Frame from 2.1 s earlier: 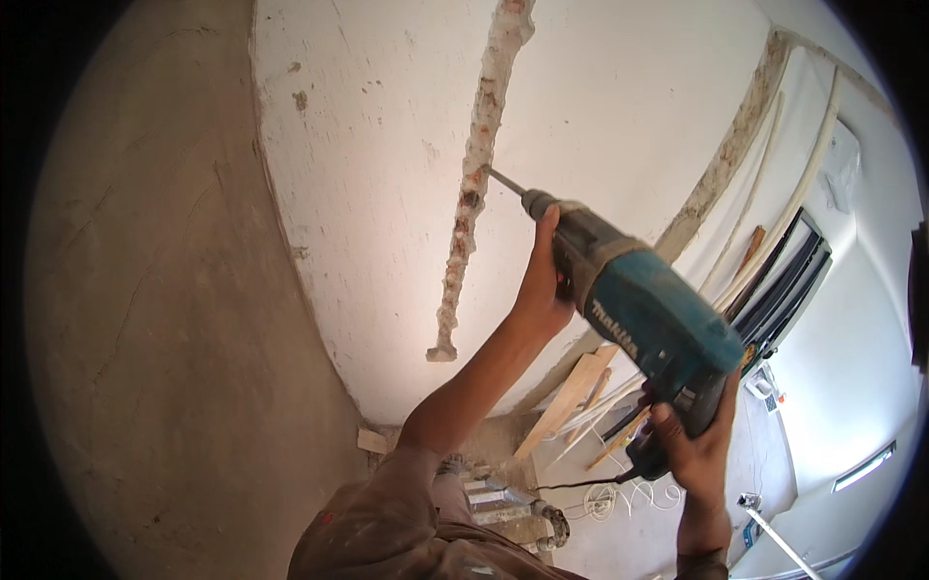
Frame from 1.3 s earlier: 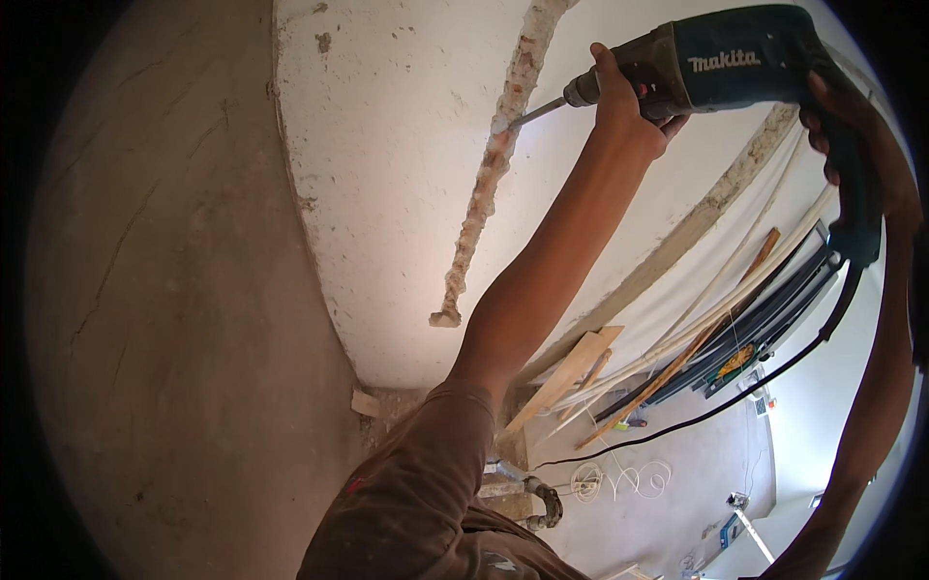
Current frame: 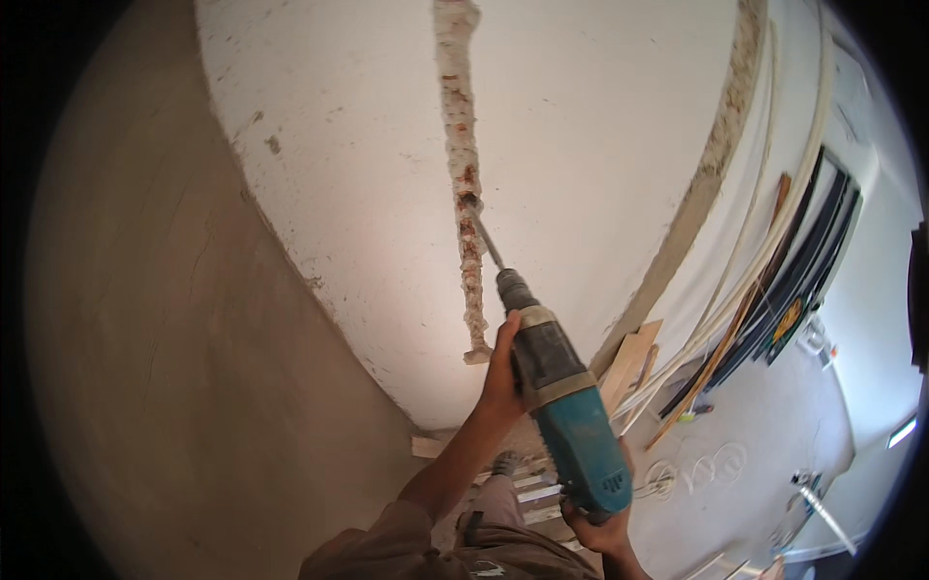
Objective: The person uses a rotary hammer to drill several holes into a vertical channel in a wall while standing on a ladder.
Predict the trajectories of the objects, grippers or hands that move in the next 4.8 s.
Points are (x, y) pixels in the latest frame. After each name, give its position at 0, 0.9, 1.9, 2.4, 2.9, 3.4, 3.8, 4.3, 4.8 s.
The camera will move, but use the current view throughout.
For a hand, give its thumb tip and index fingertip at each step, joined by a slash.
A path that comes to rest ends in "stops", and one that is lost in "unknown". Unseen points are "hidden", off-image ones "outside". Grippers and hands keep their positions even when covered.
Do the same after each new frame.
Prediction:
teal Makita rotary hammer: (563, 399) (556, 377) (616, 38) outside outside (558, 116) (611, 41) outside outside
left hand: (511, 310)/(543, 318) (502, 281)/(538, 292) (510, 63)/(566, 61) (482, 11)/(537, 18) (441, 16)/(488, 16) (493, 156)/(532, 151) (513, 85)/(573, 84) (452, 56)/(502, 47) (431, 39)/(480, 26)
right hand: (565, 511)/(615, 447) (558, 496)/(608, 432) (787, 1)/(744, 40) unknown

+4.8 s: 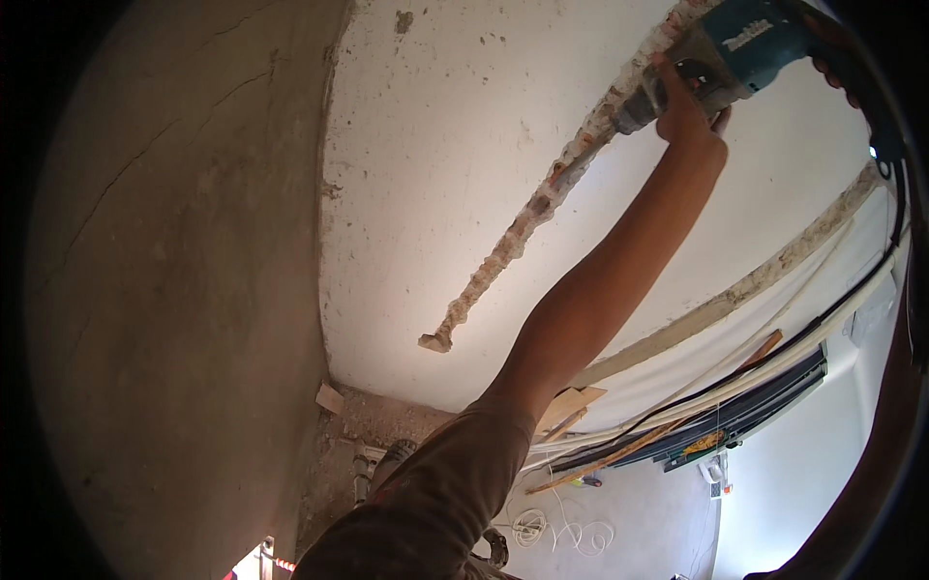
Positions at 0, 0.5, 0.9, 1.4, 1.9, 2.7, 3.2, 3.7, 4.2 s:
teal Makita rotary hammer: (733, 48) (729, 51) (732, 49) (729, 53) (726, 76) (778, 185) (736, 92) (626, 185) (569, 497)
left hand: (647, 53)/(679, 74) (651, 60)/(681, 82) (651, 60)/(673, 79) (651, 63)/(670, 84) (647, 81)/(669, 103) (698, 146)/(703, 170) (656, 89)/(674, 104) (559, 195)/(577, 202) (523, 441)/(550, 455)
right hand: (806, 19)/(798, 34) (806, 30)/(799, 46) (797, 29)/(794, 43) (794, 30)/(789, 43) (793, 54)/(778, 49) (856, 212)/(842, 184) (824, 72)/(805, 67) (696, 174)/(691, 145) (593, 565)/(626, 530)

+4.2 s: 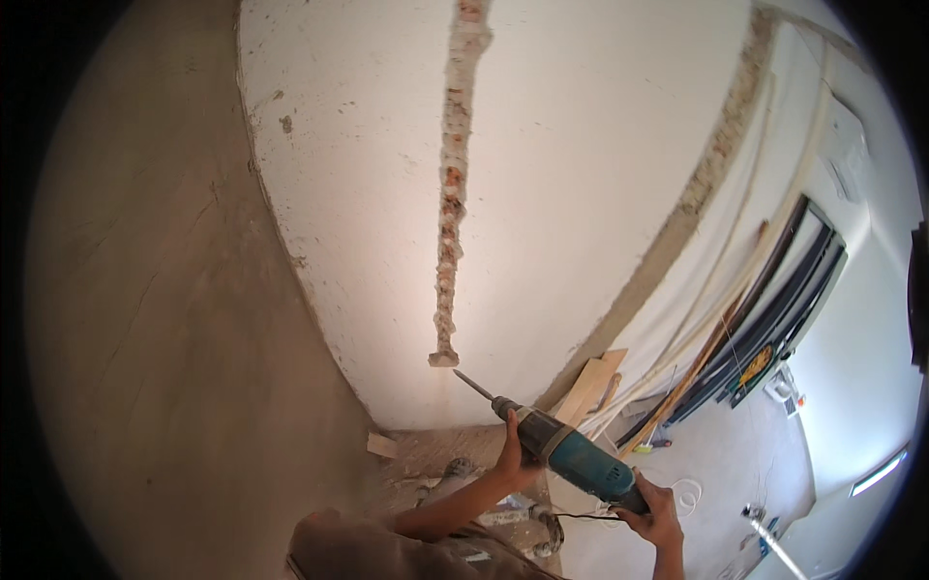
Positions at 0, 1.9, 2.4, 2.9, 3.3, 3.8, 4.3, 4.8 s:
teal Makita rotary hammer: (568, 451) (511, 469) (563, 455) (577, 501) (640, 550) (601, 426) (581, 289) (520, 285)
left hand: (511, 411)/(546, 418) (512, 468)/(511, 438) (551, 423)/(540, 425) (550, 442)/(552, 446) (603, 451)/(634, 467) (523, 299)/(576, 333) (482, 202)/(539, 232) (457, 197)/(516, 215)
right hand: (612, 515)/(632, 469) (539, 528)/(542, 535) (534, 534)/(537, 539) (534, 546)/(542, 532) (637, 577)/(642, 577) (693, 558)/(708, 459) (641, 504)/(691, 395) (553, 524)/(640, 405)

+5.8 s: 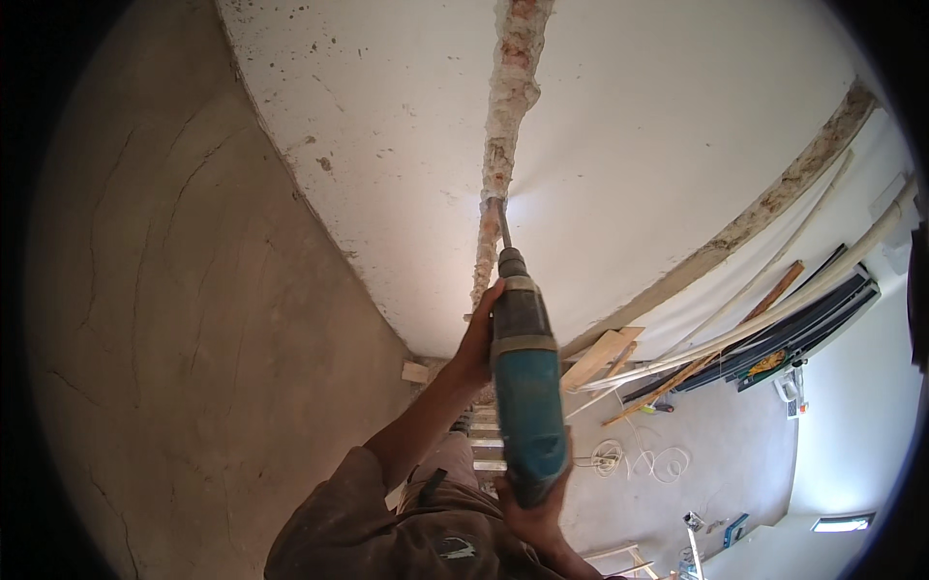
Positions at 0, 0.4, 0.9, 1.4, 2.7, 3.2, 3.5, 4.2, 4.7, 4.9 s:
teal Makita rotary hammer: (525, 360) (561, 387) (515, 389) (550, 355) (504, 368) (512, 390) (495, 377) (515, 354) (504, 392) (480, 374)
left hand: (500, 280)/(532, 296) (529, 300)/(556, 313) (498, 306)/(526, 320) (515, 274)/(544, 291) (480, 286)/(521, 309) (488, 304)/(521, 321) (467, 293)/(515, 315) (478, 277)/(521, 297) (478, 304)/(515, 324) (455, 288)/(506, 309)
right hand: (499, 482)/(566, 438) (536, 512)/(590, 457) (486, 502)/(549, 460) (530, 484)/(584, 428) (482, 487)/(542, 435) (495, 500)/(555, 452) (468, 502)/(527, 444) (499, 493)/(562, 424) (485, 504)/(544, 455) (458, 495)/(511, 438)

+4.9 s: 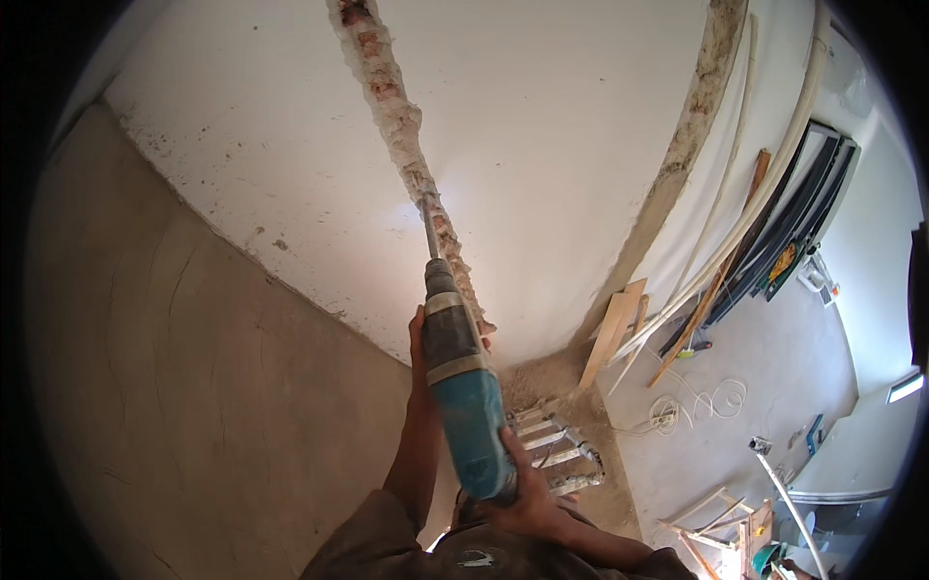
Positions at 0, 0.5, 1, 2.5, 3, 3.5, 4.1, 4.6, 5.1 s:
teal Makita rotary hammer: (462, 377) (434, 380) (513, 394) (484, 385) (476, 382) (482, 389) (541, 286) (547, 286) (421, 170)
left hand: (416, 310)/(469, 312) (398, 309)/(455, 310) (463, 323)/(495, 325) (437, 325)/(476, 329) (434, 323)/(475, 325) (441, 320)/(486, 322) (458, 238)/(505, 232) (452, 241)/(505, 226) (386, 190)/(420, 139)
right hand: (481, 495)/(508, 426) (461, 514)/(472, 430) (532, 496)/(555, 433) (499, 488)/(529, 424) (490, 485)/(516, 421) (493, 490)/(524, 428) (577, 404)/(600, 311) (608, 411)/(636, 303) (401, 227)/(425, 63)

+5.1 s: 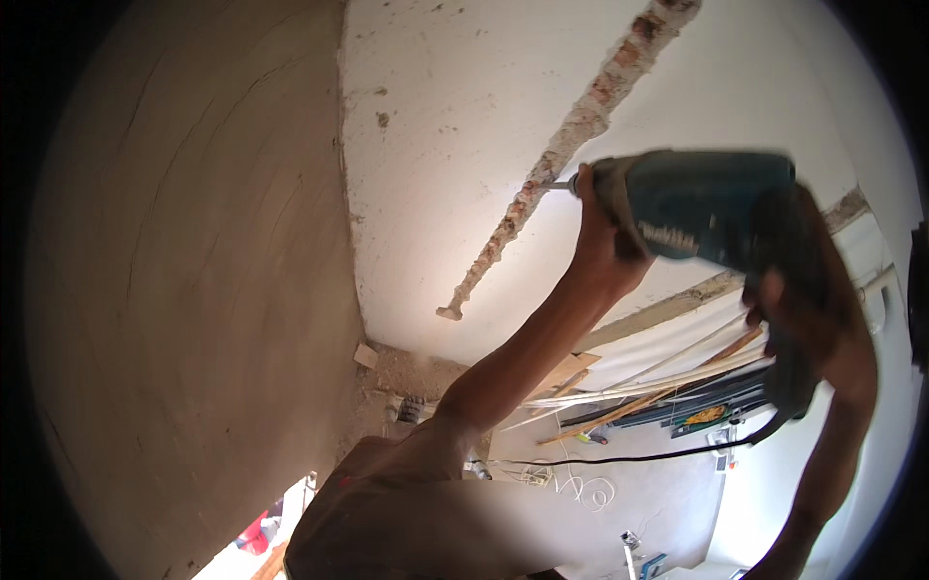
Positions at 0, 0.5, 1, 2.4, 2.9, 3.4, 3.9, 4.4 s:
teal Makita rotary hammer: (675, 203) (536, 68) (564, 46) (533, 408) (507, 393) (516, 375) (517, 402) (519, 365)
left hand: (582, 167)/(639, 161) (495, 102)/(553, 95) (523, 79)/(561, 82) (527, 338)/(526, 333) (516, 316)/(522, 325) (526, 288)/(537, 304) (532, 311)/(542, 325) (527, 277)/(545, 301)
right hand: (758, 275)/(769, 184) (588, 38)/(632, 68) outside/(630, 27) (495, 491)/(551, 453) (466, 490)/(512, 453) (473, 465)/(533, 426) (458, 485)/(524, 457) (468, 459)/(535, 425)

